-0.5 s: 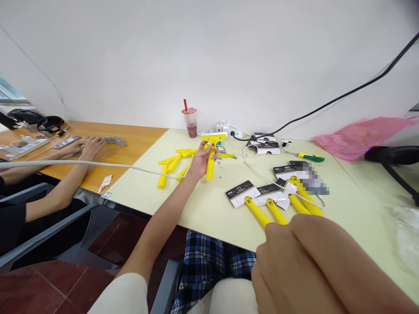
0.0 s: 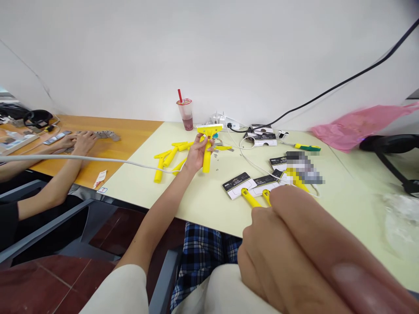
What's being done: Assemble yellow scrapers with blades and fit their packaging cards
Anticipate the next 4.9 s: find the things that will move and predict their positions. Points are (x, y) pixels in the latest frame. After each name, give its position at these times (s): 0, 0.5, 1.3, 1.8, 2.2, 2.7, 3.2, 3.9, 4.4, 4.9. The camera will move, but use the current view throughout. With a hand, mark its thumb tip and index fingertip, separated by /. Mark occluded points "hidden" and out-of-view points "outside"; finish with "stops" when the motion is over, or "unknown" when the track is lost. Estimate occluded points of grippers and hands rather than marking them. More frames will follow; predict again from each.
yellow scraper with blade: (208, 147) (209, 148) (209, 153) (210, 154) (216, 161) (220, 163) stops
green and yellow screwdriver: hidden hidden (230, 154) (233, 153) (252, 136) (254, 136) (251, 139) stops
left hand: (210, 139)/(203, 131) (210, 140)/(204, 134) (212, 142)/(206, 139) (214, 143)/(209, 141) (224, 150)/(220, 147) (228, 154)/(225, 151) stops

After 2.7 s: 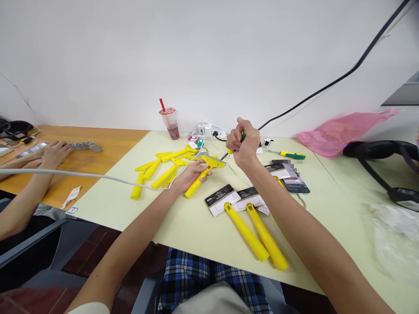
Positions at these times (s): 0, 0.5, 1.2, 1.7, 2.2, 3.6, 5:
green and yellow screwdriver: (232, 149) (229, 152) (227, 154) (227, 154) (227, 153) (219, 160) (224, 137)
right hand: (238, 112)/(246, 137) (231, 120)/(239, 142) (227, 122)/(235, 145) (227, 122)/(236, 145) (231, 117)/(238, 144) (210, 144)/(222, 164) (220, 141)/(221, 130)

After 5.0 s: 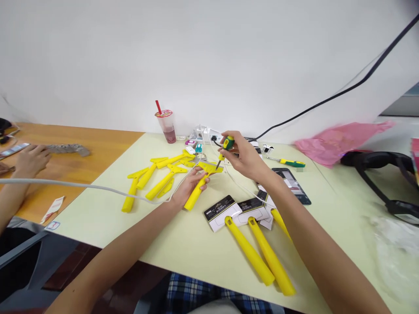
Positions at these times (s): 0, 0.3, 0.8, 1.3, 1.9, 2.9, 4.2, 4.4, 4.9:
green and yellow screwdriver: (226, 147) (230, 152) (226, 154) (221, 158) (221, 160) (221, 161) (225, 158) stops
right hand: (221, 152)/(223, 139) (218, 159)/(225, 151) (223, 156)/(217, 152) (220, 160)/(215, 160) (215, 163)/(215, 159) (217, 163)/(215, 156) (216, 162)/(222, 160) (221, 165)/(220, 158) (220, 164)/(225, 158)

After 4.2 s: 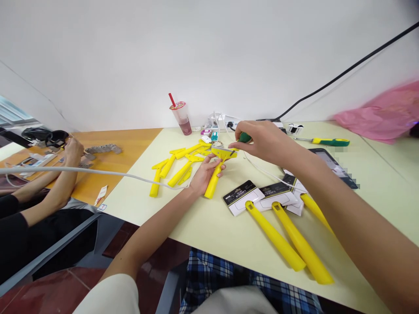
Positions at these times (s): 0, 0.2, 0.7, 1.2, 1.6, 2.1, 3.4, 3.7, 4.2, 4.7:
yellow scraper with blade: (217, 171) (217, 171) (216, 171) (216, 171) (216, 171) (216, 169) (216, 169) (217, 170) (217, 170) (231, 146)
green and yellow screwdriver: (242, 140) (239, 142) (242, 142) (245, 144) (244, 148) (245, 146) (287, 122) (285, 127) (285, 126) (317, 88)
black and white packaging card: hidden hidden hidden hidden hidden hidden (266, 130) (266, 130) (267, 130) (281, 118)
left hand: (223, 161)/(217, 155) (222, 160)/(216, 155) (221, 159)/(214, 155) (223, 160)/(215, 156) (224, 161)/(217, 157) (223, 159)/(215, 155) (221, 161)/(216, 154) (224, 162)/(219, 156) (224, 161)/(218, 156) (231, 159)/(235, 151)
right hand: (232, 145)/(238, 142) (238, 147)/(236, 141) (236, 147)/(242, 140) (231, 144)/(249, 143) (233, 143)/(248, 143) (232, 142)/(250, 142) (279, 124)/(286, 130) (279, 133)/(285, 134) (276, 140)/(281, 139) (304, 111)/(308, 108)

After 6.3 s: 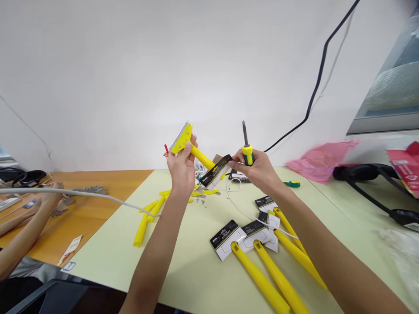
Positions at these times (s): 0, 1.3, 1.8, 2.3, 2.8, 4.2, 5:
yellow scraper with blade: (194, 151) (228, 184) (228, 189) (225, 188) (212, 194) (255, 266) (270, 288)
green and yellow screwdriver: (247, 151) (248, 152) (242, 154) (242, 154) (240, 157) (278, 251) (232, 214)
black and white packaging card: (216, 172) (215, 170) (216, 173) (217, 169) (211, 169) (238, 227) (236, 233)
left hand: (191, 140)/(183, 135) (219, 167)/(220, 168) (220, 164)/(218, 173) (220, 168)/(218, 165) (215, 164)/(211, 158) (235, 216)/(233, 211) (201, 202)/(204, 197)
right hand: (226, 163)/(243, 164) (228, 161)/(243, 165) (227, 165)/(243, 167) (225, 166)/(240, 167) (223, 169)/(237, 170) (274, 259)/(270, 241) (229, 220)/(233, 220)

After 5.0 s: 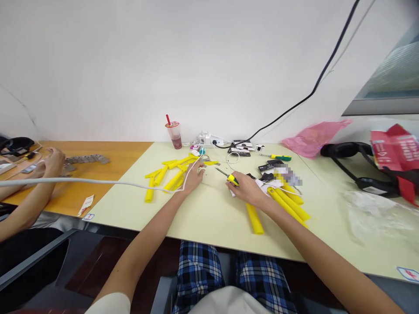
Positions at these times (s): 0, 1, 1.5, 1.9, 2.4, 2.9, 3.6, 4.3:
green and yellow screwdriver: (231, 179) (224, 186) (224, 186) (225, 184) (234, 175) (234, 177) (230, 179) (229, 181)
yellow scraper handle: (174, 181) hidden hidden (186, 173) (208, 184) (227, 190) (229, 192) (230, 196)
left hand: (203, 170)/(206, 166) (183, 171)/(190, 163) (179, 164)/(181, 149) (184, 160)/(177, 152) (208, 170)/(204, 165) (211, 170)/(214, 168) (200, 163)/(204, 162) (197, 159)/(204, 158)
right hand: (229, 183)/(231, 183) (224, 189)/(225, 188) (224, 189)/(226, 188) (223, 188)/(226, 187) (223, 179)/(228, 182) (221, 183)/(229, 184) (221, 189)/(228, 188) (221, 194)/(229, 191)

